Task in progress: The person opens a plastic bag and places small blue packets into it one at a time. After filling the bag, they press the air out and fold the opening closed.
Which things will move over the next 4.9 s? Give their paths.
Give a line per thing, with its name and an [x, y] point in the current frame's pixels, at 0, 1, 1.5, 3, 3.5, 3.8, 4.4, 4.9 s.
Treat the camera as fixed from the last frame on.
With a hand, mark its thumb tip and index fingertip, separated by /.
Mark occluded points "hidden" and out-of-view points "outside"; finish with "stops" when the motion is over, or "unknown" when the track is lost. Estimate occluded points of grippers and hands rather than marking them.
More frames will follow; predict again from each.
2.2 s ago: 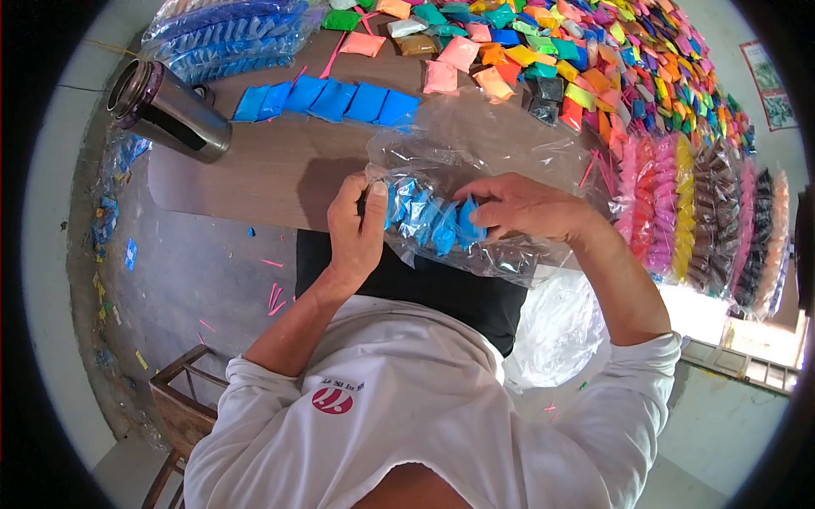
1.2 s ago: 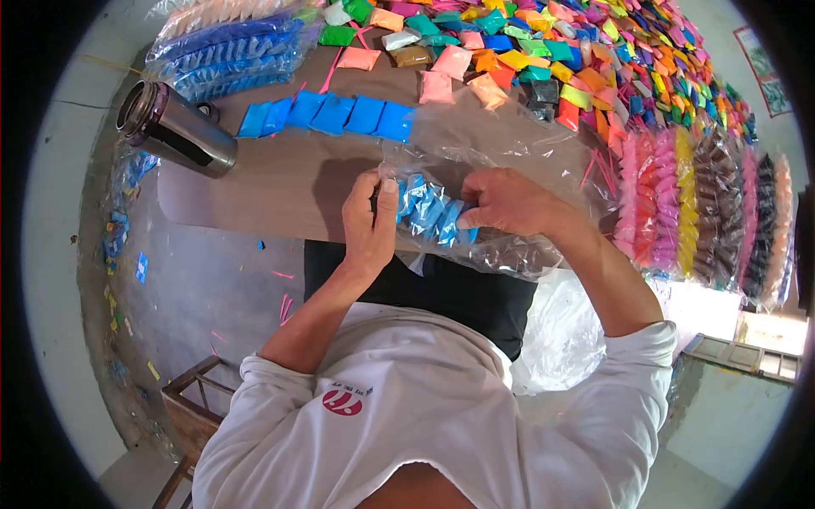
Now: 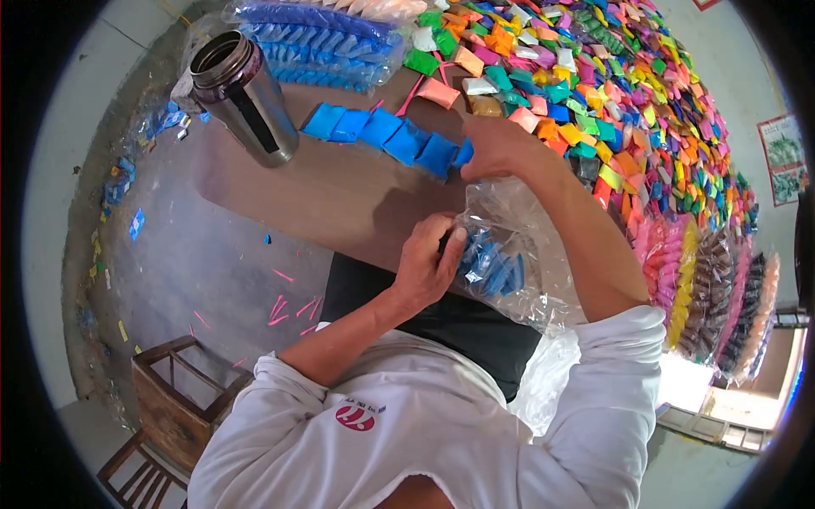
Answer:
clear plastic bag: [512, 252] [524, 246] [523, 246] [515, 229] [511, 234] [510, 233] [511, 241] [511, 240]
pair of blue packets: [446, 155] [564, 264] [539, 275] [520, 253] [516, 266] [524, 273] [517, 280] [511, 283]
left hand: [461, 233]/[461, 226] [463, 231]/[465, 226] [464, 231]/[463, 226] [440, 205]/[438, 206] [442, 207]/[441, 205] [439, 207]/[439, 204] [438, 207]/[437, 209] [440, 206]/[437, 212]
right hand: [469, 174]/[470, 143] [553, 280]/[560, 261] [535, 267]/[545, 282] [509, 276]/[506, 229] [505, 284]/[504, 247] [525, 273]/[521, 248] [519, 276]/[517, 249] [517, 281]/[520, 255]

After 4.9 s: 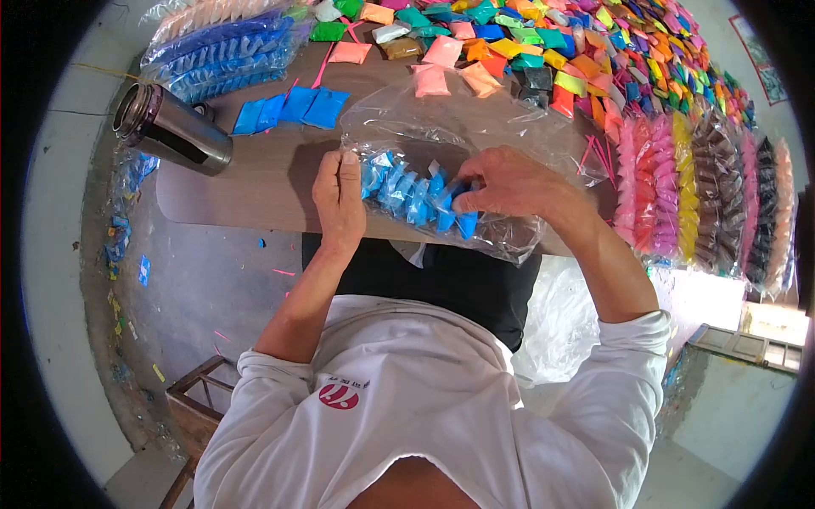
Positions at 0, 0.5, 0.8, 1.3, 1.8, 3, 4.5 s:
right hand: [462, 211]/[466, 183] [454, 197]/[469, 177] [450, 221]/[454, 205] [453, 214]/[459, 205] [460, 188]/[461, 186] [445, 214]/[439, 154] [458, 230]/[436, 185]

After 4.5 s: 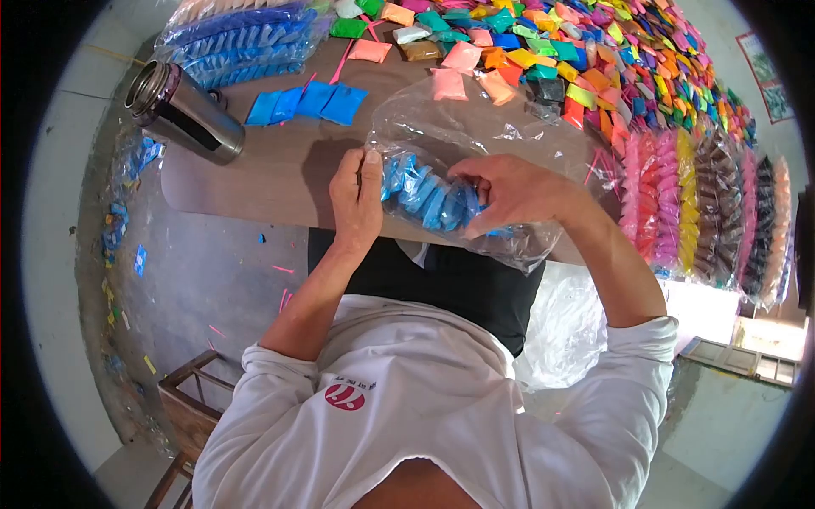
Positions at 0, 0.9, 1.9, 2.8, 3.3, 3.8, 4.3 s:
clear plastic bag: [461, 176] [462, 178] [463, 177] [457, 170] [452, 171] [437, 176] [426, 177]
right hand: [476, 232]/[455, 187] [499, 240]/[503, 212] [504, 216]/[498, 196] [496, 181]/[485, 188] [504, 145]/[496, 150] [326, 100]/[338, 75] [325, 101]/[335, 77]

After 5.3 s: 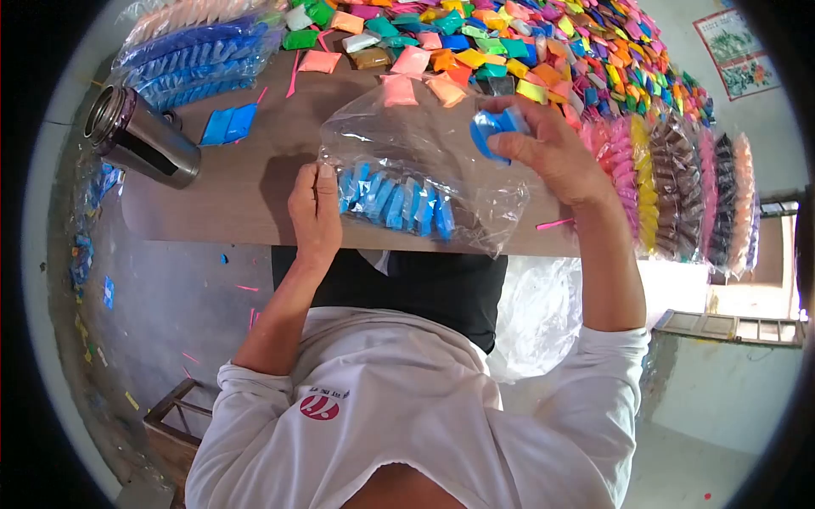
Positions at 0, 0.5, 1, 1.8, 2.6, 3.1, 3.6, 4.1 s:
clear plastic bag: [420, 168] [421, 171] [424, 184] stops
pair of blue packets: [497, 131] [487, 171] [476, 193] [463, 219] [468, 216] [466, 229] stops
right hand: [493, 143]/[482, 115] [484, 178]/[487, 156] [472, 180]/[472, 188] [459, 204]/[471, 210] [472, 208]/[465, 191] [474, 220]/[466, 204] [484, 222]/[482, 215] [478, 218]/[476, 215]

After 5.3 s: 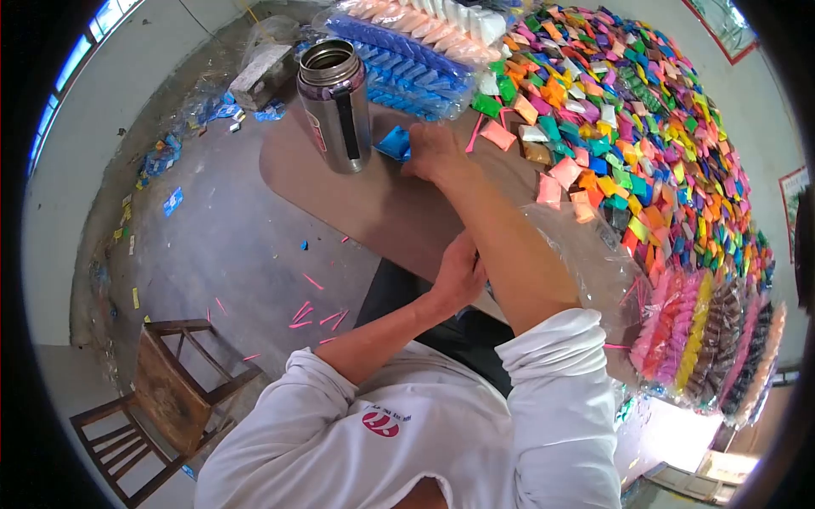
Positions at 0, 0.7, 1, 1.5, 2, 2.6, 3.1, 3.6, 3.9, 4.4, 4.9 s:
clear plastic bag: [573, 261] [565, 271] [542, 285] [552, 279] [554, 279] [555, 280] [554, 277] [555, 280] [551, 282] stops
pair of blue packets: [396, 144] [391, 142] [456, 161] [605, 294] [584, 305] [579, 318] [574, 329] stops
right hand: [408, 165]/[417, 146] [387, 158]/[403, 126] [449, 186]/[473, 136] [603, 302]/[599, 283] [584, 309]/[583, 295] [575, 315]/[577, 317] [574, 316]/[570, 316] [571, 332]/[572, 312] [576, 324]/[576, 309] [577, 330]/[570, 319] [583, 317]/[582, 310]

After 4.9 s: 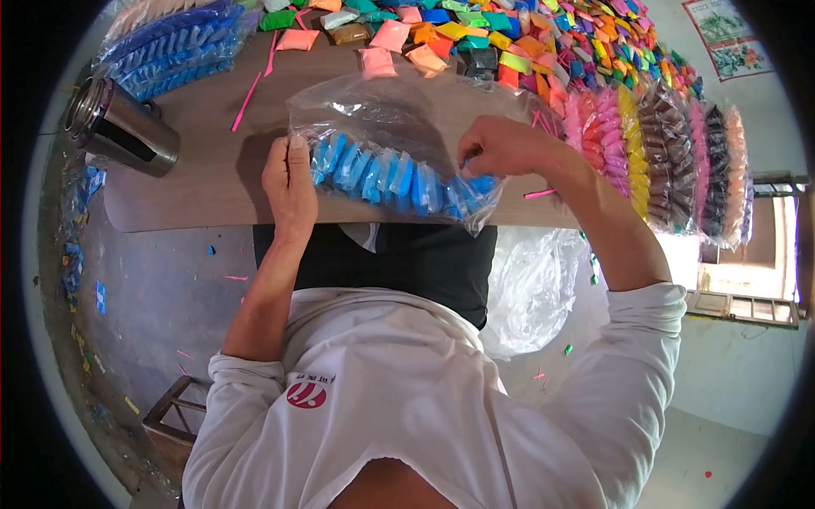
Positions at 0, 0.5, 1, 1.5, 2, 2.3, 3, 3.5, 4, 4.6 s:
clear plastic bag: [397, 150] [396, 151] [394, 157] [389, 159] [391, 160] [400, 153] [409, 141] [431, 139] [422, 144] [418, 132]
pair of blue packets: [475, 190] [473, 189] [476, 204] [475, 209] [476, 206] [484, 197] [501, 176] stops
left hand: [299, 138]/[309, 147] [298, 138]/[309, 145] [297, 139]/[305, 148] [298, 137]/[306, 149] [300, 138]/[307, 151] [300, 138]/[308, 147] [306, 145]/[305, 137] [385, 119]/[362, 132] [390, 117]/[360, 136] [388, 125]/[362, 137]
right hand: [470, 177]/[468, 169] [478, 177]/[476, 166] [474, 193]/[490, 186] [475, 194]/[474, 189] [478, 181]/[468, 171] [434, 177]/[434, 150] [400, 201]/[400, 158] [465, 150]/[470, 126] [515, 119]/[491, 124] [402, 161]/[422, 149]

